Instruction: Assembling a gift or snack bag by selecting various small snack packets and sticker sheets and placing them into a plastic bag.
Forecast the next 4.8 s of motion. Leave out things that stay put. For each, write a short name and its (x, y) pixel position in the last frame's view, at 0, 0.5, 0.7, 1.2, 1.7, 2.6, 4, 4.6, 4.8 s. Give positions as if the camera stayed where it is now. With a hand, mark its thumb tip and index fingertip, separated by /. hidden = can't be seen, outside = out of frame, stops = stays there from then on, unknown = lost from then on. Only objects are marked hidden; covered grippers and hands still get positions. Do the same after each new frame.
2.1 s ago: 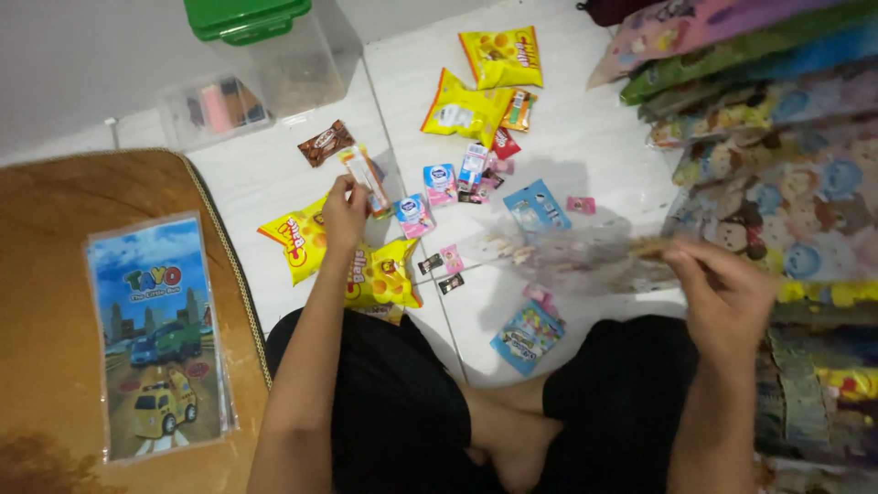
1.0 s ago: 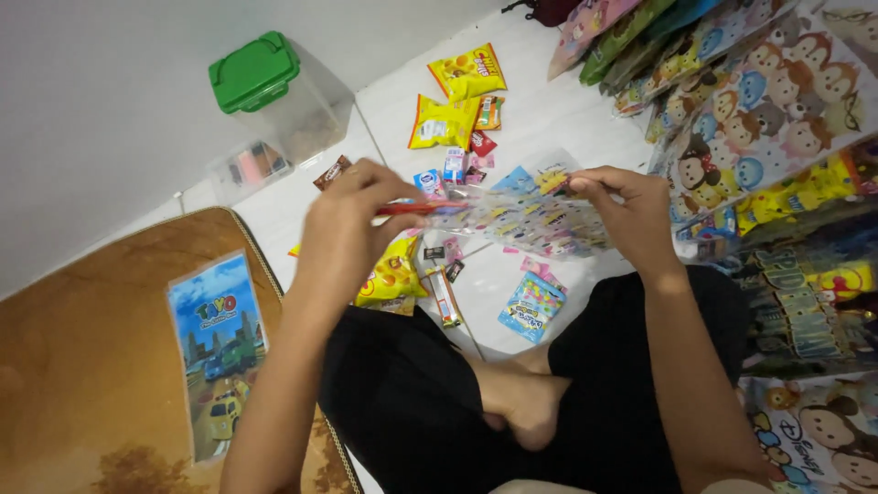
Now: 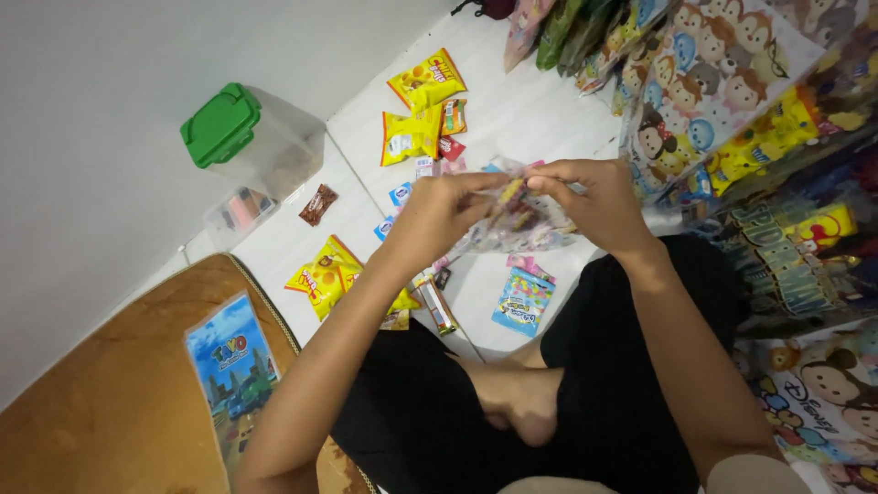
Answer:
clear patterned plastic gift bag: (514, 220) (494, 208) (488, 210) (486, 213) (481, 220) (486, 205) (481, 183) (528, 203) (528, 203)
long wafer bar packet: (436, 306) (436, 306) (436, 306) (412, 278) (331, 244) hidden hidden hidden hidden
small black candy packet: (442, 277) (442, 277) (442, 277) (442, 277) (442, 277) (476, 260) hidden (476, 266) (476, 266)
left hand: (494, 208)/(509, 181) (325, 234)/(322, 223) (424, 297)/(425, 279) (422, 297)/(412, 285) (323, 259)/(308, 244) (491, 286)/(473, 254) (466, 273)/(451, 241) (406, 262)/(402, 241) (386, 261)/(371, 244)
right hand: (533, 178)/(526, 167) (532, 170)/(527, 172) (530, 173)/(528, 171) (527, 176)/(525, 173) (523, 176)/(516, 176) (515, 170)/(509, 169) (567, 115)/(562, 147) (555, 168)/(557, 159) (557, 166)/(564, 172)

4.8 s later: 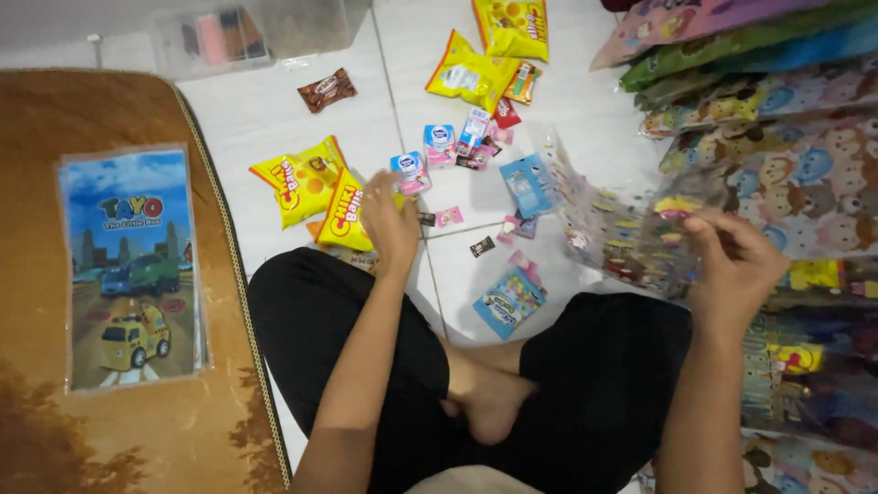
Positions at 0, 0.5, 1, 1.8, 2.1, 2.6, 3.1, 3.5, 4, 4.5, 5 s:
clear patterned plastic gift bag: (628, 231) (629, 233) (643, 235) (654, 247) (675, 236) (656, 231) (531, 204) (532, 202) (537, 218) stops
yellow Chiki Balls snack bag: (350, 217) (367, 222) (380, 233) (380, 233) (380, 233) (380, 233) (380, 233) (377, 233) (344, 34) (755, 119) (808, 124)
small black candy packet: (425, 218) hidden hidden (629, 186) hidden hidden hidden hidden hidden hidden hidden
small pink candy packet: (449, 217) (449, 217) (427, 215) (637, 183) hidden hidden hidden hidden hidden hidden hidden
left hand: (402, 201)/(398, 175) (409, 214)/(367, 187) (432, 223)/(434, 223) (609, 155)/(617, 167) (702, 208)/(720, 165) (566, 149)/(559, 145) (396, 109)/(406, 71) (368, 246)/(354, 199) (350, 104)/(289, 22) (611, 168)/(604, 70) (658, 166)/(646, 60)
right hand: (691, 213)/(688, 221) (702, 214)/(706, 219) (706, 224)/(708, 224) (717, 230)/(717, 232) (734, 227)/(733, 229) (731, 217)/(725, 218) (619, 193)/(616, 187) (621, 194)/(620, 192) (598, 204)/(606, 200) (593, 216)/(607, 207) (590, 213)/(598, 206)

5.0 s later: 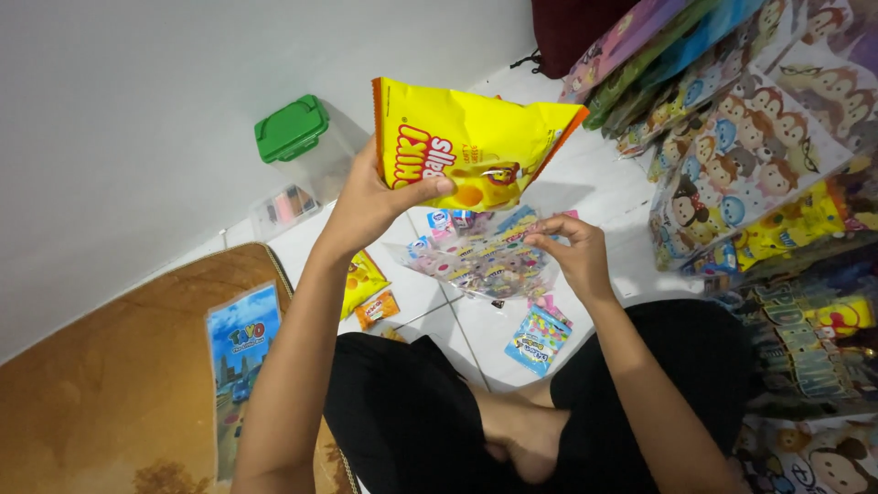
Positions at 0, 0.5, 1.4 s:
yellow Chiki Balls snack bag: (469, 148) (462, 188) (470, 256)
left hand: (458, 193)/(435, 139) (445, 220)/(435, 171) (412, 215)/(413, 215)
right hand: (524, 238)/(530, 231) (544, 229)/(536, 227) (518, 260)/(525, 208)

